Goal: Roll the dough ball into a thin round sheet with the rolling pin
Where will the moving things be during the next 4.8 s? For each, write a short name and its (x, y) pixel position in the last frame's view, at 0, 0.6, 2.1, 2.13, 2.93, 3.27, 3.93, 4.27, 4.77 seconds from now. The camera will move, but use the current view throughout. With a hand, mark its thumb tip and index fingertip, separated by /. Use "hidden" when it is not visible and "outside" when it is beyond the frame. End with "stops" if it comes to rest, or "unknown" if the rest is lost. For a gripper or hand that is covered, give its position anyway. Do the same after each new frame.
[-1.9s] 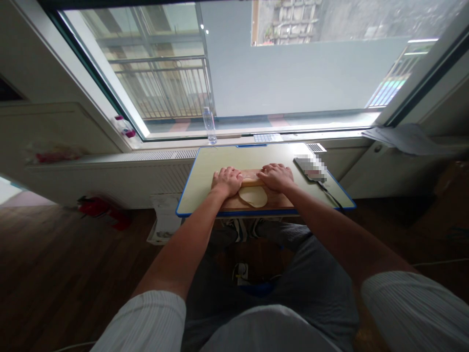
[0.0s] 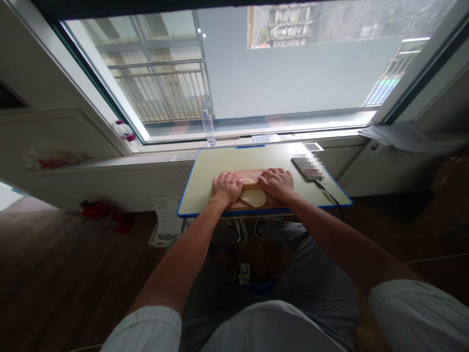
wooden rolling pin: (251, 186) (251, 187) (251, 195) (251, 195) (251, 194) (251, 190) (251, 185) (251, 184) (250, 181)
left hand: (240, 180)/(240, 179) (241, 183)/(241, 179) (243, 202)/(241, 187) (243, 203)/(241, 188) (245, 199)/(241, 186) (243, 188)/(240, 180) (243, 179)/(239, 175) (242, 176)/(239, 172) (242, 172)/(238, 168)
right hand: (260, 177)/(263, 177) (260, 179)/(262, 177) (265, 195)/(271, 180) (265, 196)/(271, 181) (262, 192)/(269, 180) (259, 182)/(266, 176) (256, 176)/(262, 171) (255, 174)/(260, 171) unknown

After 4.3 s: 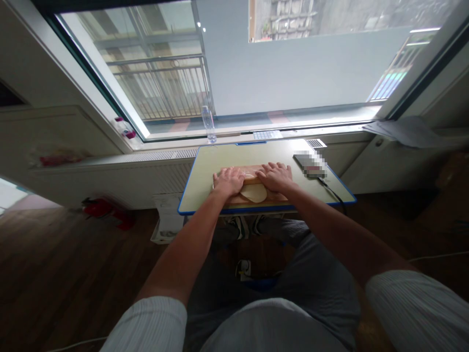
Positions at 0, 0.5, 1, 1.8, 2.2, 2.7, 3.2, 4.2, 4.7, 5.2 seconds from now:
left hand: (243, 173)/(240, 169) (243, 169)/(239, 165) (244, 166)/(239, 163) (244, 165)/(240, 163) (244, 164)/(241, 164) (243, 163)/(240, 163) (243, 164)/(240, 164) (241, 166)/(241, 167) stops

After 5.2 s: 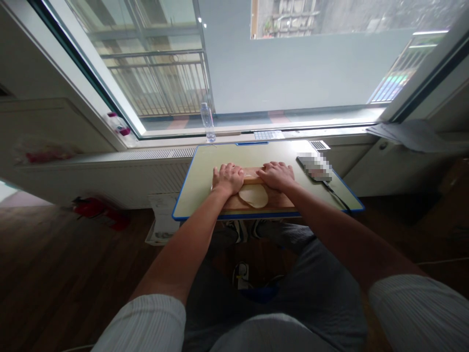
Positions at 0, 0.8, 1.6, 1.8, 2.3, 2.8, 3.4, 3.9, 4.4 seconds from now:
left hand: (241, 170)/(241, 171) (242, 172)/(241, 172) (242, 176)/(242, 175) (243, 176)/(243, 174) (243, 179)/(243, 175) (242, 183)/(242, 177) (243, 173)/(238, 164) (243, 169)/(239, 164) (241, 168)/(238, 167)
right hand: (258, 171)/(263, 168) (260, 173)/(261, 169) (262, 175)/(265, 175) (262, 175)/(265, 176) (261, 177)/(266, 176) (262, 180)/(266, 173) (261, 174)/(267, 164) (259, 172)/(260, 168) (259, 170)/(263, 165)

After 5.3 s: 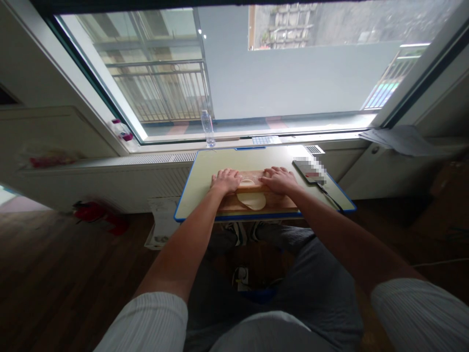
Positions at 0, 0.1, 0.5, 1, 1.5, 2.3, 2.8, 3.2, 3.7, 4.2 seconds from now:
wooden rolling pin: (251, 190) (251, 190) (251, 190) (252, 192) (252, 195) (253, 203) (253, 193) (247, 193) (263, 191) (256, 182)
flattened pale dough: (251, 198) (251, 198) (252, 198) (252, 197) (251, 195) (251, 194) (252, 189) (250, 189) (250, 195) (247, 182)
left hand: (242, 175)/(238, 172) (241, 175)/(238, 173) (242, 177)/(238, 173) (240, 180)/(239, 175) (239, 186)/(238, 180) (241, 198)/(238, 186) (242, 184)/(241, 178) (244, 172)/(242, 171) (248, 182)/(248, 181) (242, 169)/(241, 169)
right hand: (259, 178)/(263, 173) (259, 178)/(263, 174) (260, 179)/(263, 174) (262, 182)/(262, 178) (264, 186)/(267, 180) (265, 203)/(272, 188) (263, 196)/(268, 184) (266, 198)/(265, 194) (281, 198)/(280, 193) (274, 187)/(273, 184)

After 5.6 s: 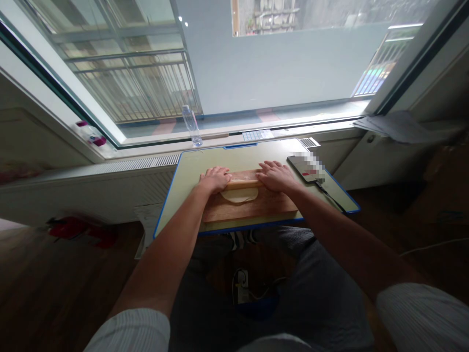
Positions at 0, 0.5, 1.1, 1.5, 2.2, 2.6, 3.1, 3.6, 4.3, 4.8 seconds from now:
wooden rolling pin: (243, 185) (243, 186) (243, 187) (244, 189) (244, 190) (245, 192) (245, 193) (245, 194) (245, 198) (245, 200)
left hand: (231, 174)/(228, 170) (231, 175)/(228, 170) (231, 176)/(228, 171) (231, 177)/(228, 172) (230, 180)/(228, 174) (229, 182)/(227, 176) (229, 186)/(227, 179) (230, 189)/(226, 181) (230, 193)/(226, 183) (230, 198)/(226, 184)
right hand: (257, 173)/(258, 165) (258, 175)/(260, 173) (257, 178)/(261, 177) (257, 178)/(261, 176) (258, 180)/(262, 181) (258, 182)/(263, 179) (260, 185)/(265, 177) (260, 189)/(266, 178) (262, 196)/(267, 182) (262, 200)/(269, 185)

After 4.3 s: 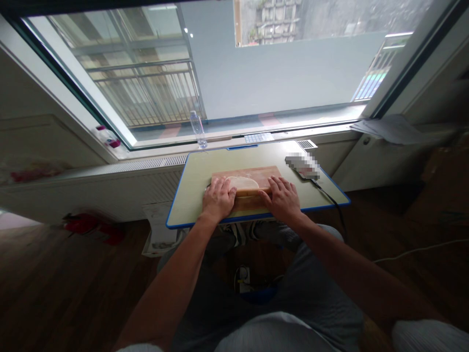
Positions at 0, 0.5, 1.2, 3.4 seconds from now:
wooden rolling pin: (246, 193) (246, 194) (247, 189) (244, 178)
left hand: (233, 188)/(230, 180) (233, 192)/(230, 181) (234, 181)/(230, 173) (233, 162)/(230, 167)
right hand: (261, 191)/(267, 179) (262, 194)/(268, 182) (259, 181)/(263, 179) unknown

